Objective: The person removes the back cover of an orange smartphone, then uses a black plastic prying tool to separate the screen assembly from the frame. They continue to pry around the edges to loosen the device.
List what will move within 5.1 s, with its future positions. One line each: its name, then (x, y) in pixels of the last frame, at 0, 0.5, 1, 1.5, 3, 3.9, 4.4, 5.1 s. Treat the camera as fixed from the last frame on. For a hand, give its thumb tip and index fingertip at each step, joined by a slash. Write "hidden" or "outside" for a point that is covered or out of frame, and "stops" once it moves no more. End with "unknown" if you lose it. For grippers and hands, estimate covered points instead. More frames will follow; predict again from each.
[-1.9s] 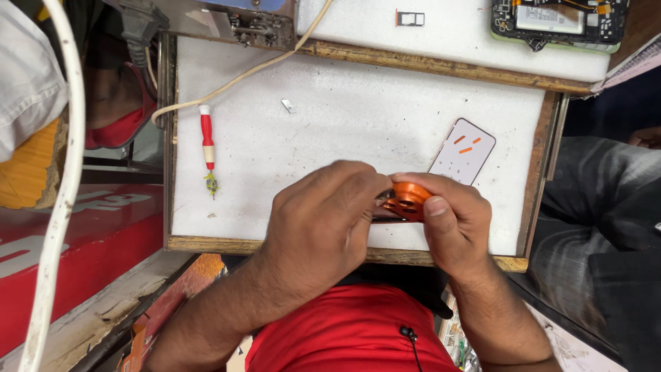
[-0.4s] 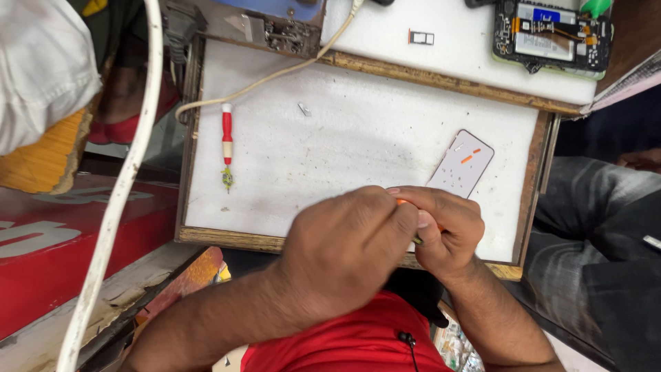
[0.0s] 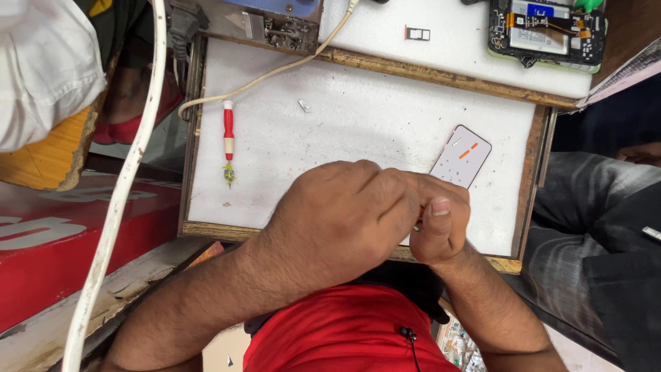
orange smartphone: (418, 217) (394, 188) (394, 184) (397, 192) (380, 200) (382, 192) stops
left hand: (401, 212)/(392, 209) (380, 189)/(364, 183) (385, 162)/(373, 163) (409, 171)/(394, 165) (410, 171)/(390, 157) (378, 150)/(389, 143) (363, 158)/(380, 146) (361, 165)/(377, 155)
right hand: (441, 201)/(388, 179) (443, 173)/(365, 155) (434, 161)/(370, 144) (427, 191)/(369, 145) (432, 166)/(353, 154) (429, 146)/(358, 148) (419, 152)/(356, 142) (418, 154)/(355, 150)

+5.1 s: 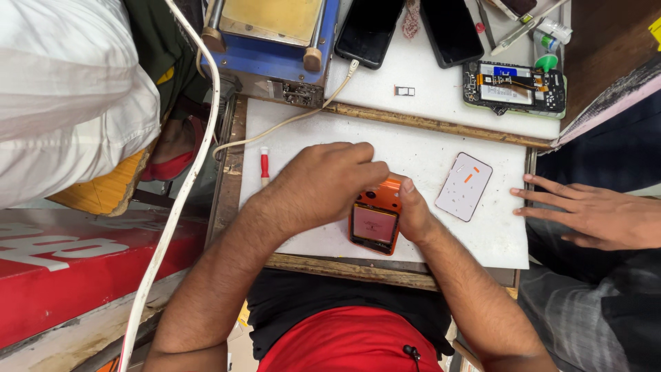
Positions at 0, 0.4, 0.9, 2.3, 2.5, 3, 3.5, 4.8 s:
orange smartphone: (377, 212) (383, 214) (381, 213) (408, 194) (407, 195) (407, 192) (406, 192) (406, 165)
left hand: (361, 189)/(373, 179) (375, 192)/(377, 188) (363, 183)/(366, 182) (389, 178)/(387, 172) (386, 179)/(385, 173) (384, 180)/(383, 173) (383, 180)/(383, 174) (386, 180)/(390, 165)
right hand: (409, 180)/(359, 182) (415, 185)/(359, 182) (409, 183)/(358, 175) (455, 170)/(409, 151) (456, 171)/(410, 150) (455, 173)/(409, 150) (454, 172)/(409, 149) (413, 172)/(406, 163)

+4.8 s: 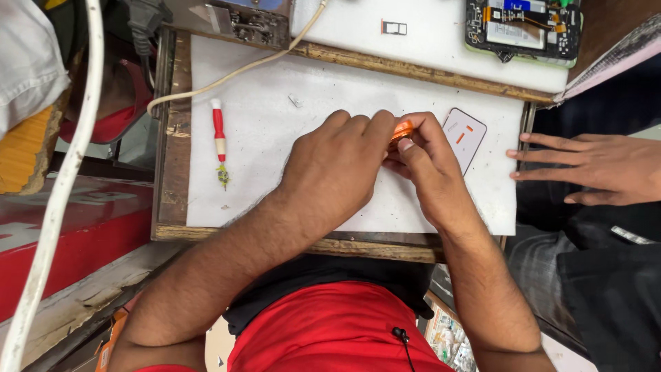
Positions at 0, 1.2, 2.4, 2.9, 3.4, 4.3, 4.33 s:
orange smartphone: (398, 134) (367, 150) (359, 152) (359, 150) (300, 163) (407, 156) (407, 155)
left hand: (374, 152)/(379, 135) (396, 166)/(393, 157) (380, 170)/(381, 153) (381, 167)/(381, 155) (392, 164)/(391, 152) (381, 166)/(385, 161) (380, 167)/(385, 160)
right hand: (405, 142)/(396, 130) (412, 148)/(401, 143) (412, 148)/(398, 149) (411, 150)/(400, 152) (409, 156)/(398, 152) (407, 170)/(401, 152) (407, 170)/(401, 152)

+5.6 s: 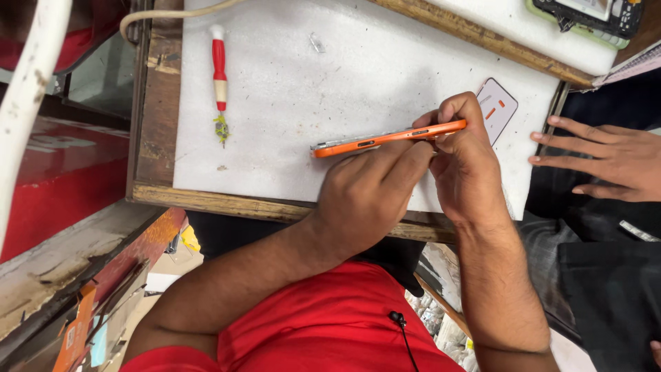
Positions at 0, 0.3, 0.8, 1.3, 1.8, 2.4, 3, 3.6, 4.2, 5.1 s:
orange smartphone: (388, 139) (388, 138) (390, 137) (387, 136) (316, 143) (321, 154) (395, 139) (387, 141) (397, 144) (404, 97)
left hand: (413, 159)/(423, 140) (416, 157)/(433, 138) (419, 152)/(432, 138) (422, 151)/(439, 132) (447, 128)/(442, 113) (443, 126)/(443, 114) (410, 166)/(417, 150) (410, 159)/(413, 151) (406, 153)/(413, 149) (417, 116)/(417, 120)
right hand: (440, 137)/(444, 121) (442, 139)/(442, 120) (443, 138)/(443, 118) (445, 137)/(443, 117) (445, 121)/(442, 114) (448, 116)/(442, 120) (446, 139)/(448, 122) (443, 141)/(443, 122) (450, 141)/(455, 121) (458, 66)/(459, 69)

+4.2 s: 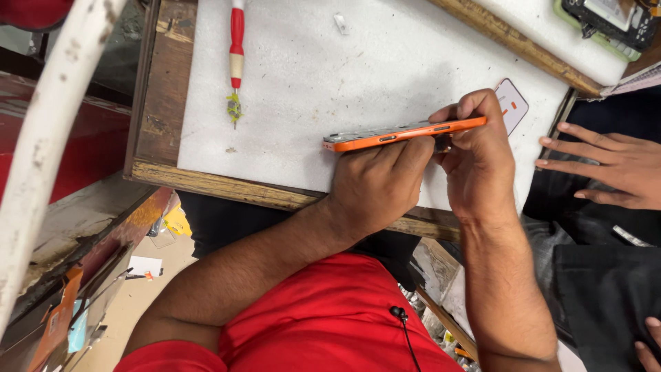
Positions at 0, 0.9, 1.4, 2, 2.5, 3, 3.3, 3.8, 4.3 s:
orange smartphone: (406, 135) (416, 88) (519, 67) (539, 64) outside outside hidden hidden hidden
left hand: (416, 145)/(425, 141) (428, 108)/(427, 112) (561, 98)/(593, 67) (561, 90)/(591, 62) outside (366, 70)/(361, 39) (389, 89)/(388, 67) (384, 95)/(384, 76) (546, 106)/(545, 75)
right hand: (460, 135)/(466, 115) (473, 58)/(472, 62) (589, 56)/(542, 55) (574, 66)/(554, 76) outside outside outside outside (616, 131)/(618, 124)

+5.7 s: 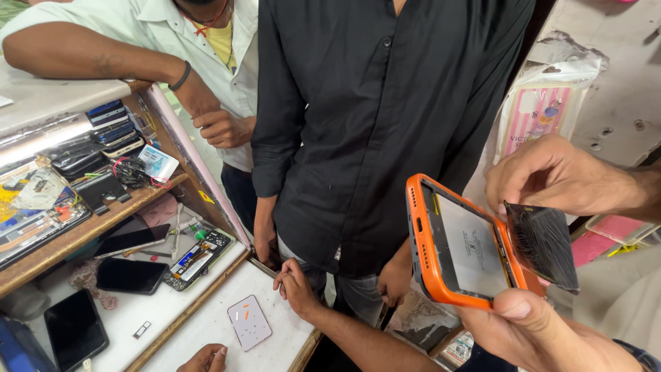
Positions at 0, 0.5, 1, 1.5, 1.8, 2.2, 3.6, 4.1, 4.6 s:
orange smartphone: (470, 248) (463, 245) (458, 253) (466, 244) (443, 279) (460, 288) outside outside (477, 368)
left hand: (238, 319)/(234, 322) (252, 295)/(247, 301) (257, 290)/(251, 298) (259, 285)/(252, 294) (254, 289)/(248, 297) (238, 326)/(235, 328) (224, 364)/(222, 363) (223, 367)/(221, 364) (221, 369)/(219, 368)
right hand: (286, 276)/(284, 273) (284, 277)/(279, 276) (282, 278)/(275, 277) (281, 280)/(275, 279) (281, 280)/(274, 279) (284, 284)/(277, 283) (282, 287)/(274, 286) (281, 288)/(273, 286) (399, 303)/(377, 301)

